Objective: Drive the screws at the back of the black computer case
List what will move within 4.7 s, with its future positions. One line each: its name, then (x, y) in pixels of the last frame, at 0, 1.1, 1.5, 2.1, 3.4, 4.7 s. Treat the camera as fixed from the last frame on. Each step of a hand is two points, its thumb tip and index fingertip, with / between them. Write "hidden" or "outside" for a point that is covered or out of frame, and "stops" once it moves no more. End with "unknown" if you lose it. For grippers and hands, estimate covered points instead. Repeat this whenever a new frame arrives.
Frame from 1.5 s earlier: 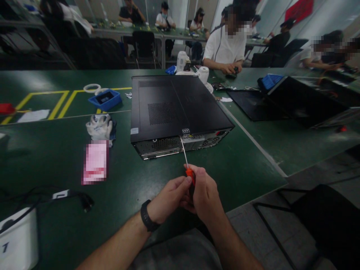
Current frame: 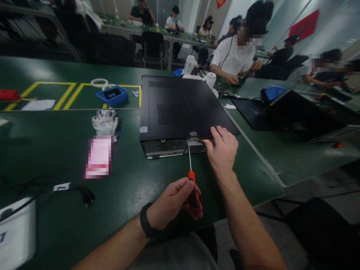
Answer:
red and black screwdriver: (192, 175) (191, 176) (191, 175) (190, 176) (184, 176) (184, 178)
left hand: (194, 180)/(199, 193) (194, 180)/(197, 194) (194, 180)/(197, 193) (194, 180)/(197, 193) (189, 179)/(192, 193) (187, 185)/(192, 193)
right hand: (204, 138)/(211, 127) (204, 139)/(206, 128) (195, 146)/(204, 129) (197, 144)/(204, 129) (196, 128)/(198, 133) (188, 114)/(192, 122)

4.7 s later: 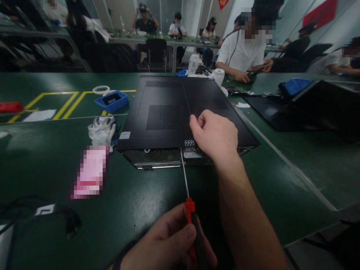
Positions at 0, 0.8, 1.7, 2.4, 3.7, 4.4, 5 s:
left hand: (194, 223)/(202, 231) (197, 235)/(200, 239) (191, 225)/(206, 241) (192, 228)/(201, 235) (190, 223)/(197, 238) (193, 237)/(197, 240) (190, 228)/(197, 236)

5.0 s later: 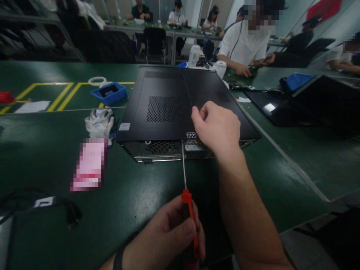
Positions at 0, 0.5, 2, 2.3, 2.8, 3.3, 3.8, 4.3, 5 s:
left hand: (193, 218)/(199, 225) (183, 205)/(192, 226) (195, 222)/(205, 227) (194, 221)/(201, 225) (190, 223)/(198, 226) (193, 226)/(199, 227) (193, 233)/(199, 228) (194, 230)/(201, 229) (195, 226)/(210, 226)

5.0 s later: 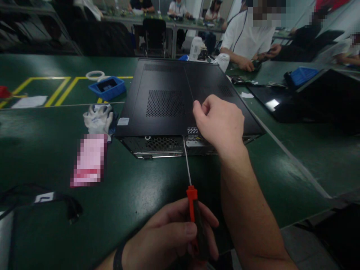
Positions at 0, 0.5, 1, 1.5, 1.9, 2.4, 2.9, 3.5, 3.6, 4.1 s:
left hand: (197, 223)/(211, 223) (198, 227)/(210, 228) (196, 233)/(200, 224) (202, 236)/(200, 225) (199, 229)/(209, 228) (201, 229)/(211, 226) (199, 226)/(213, 224) (201, 228)/(213, 226) (201, 233)/(207, 228) (200, 226)/(213, 226)

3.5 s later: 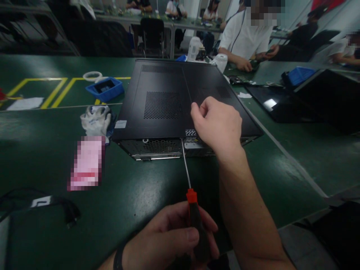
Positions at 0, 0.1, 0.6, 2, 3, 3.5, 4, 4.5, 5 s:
left hand: (199, 232)/(211, 229) (199, 237)/(206, 231) (198, 231)/(211, 229) (196, 235)/(206, 229) (197, 246)/(199, 229) (196, 241)/(199, 229) (199, 238)/(202, 230) (197, 233)/(211, 233) (196, 233)/(199, 227)

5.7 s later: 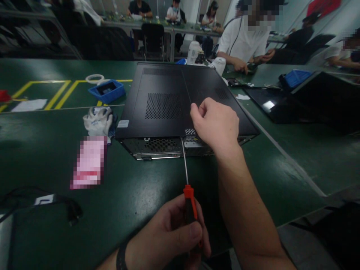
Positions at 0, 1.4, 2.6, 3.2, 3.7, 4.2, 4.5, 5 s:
left hand: (198, 225)/(203, 222) (199, 225)/(201, 222) (199, 230)/(200, 223) (198, 231)/(199, 224) (197, 231)/(200, 225) (201, 232)/(203, 227) (196, 227)/(211, 222) (201, 230)/(202, 223)

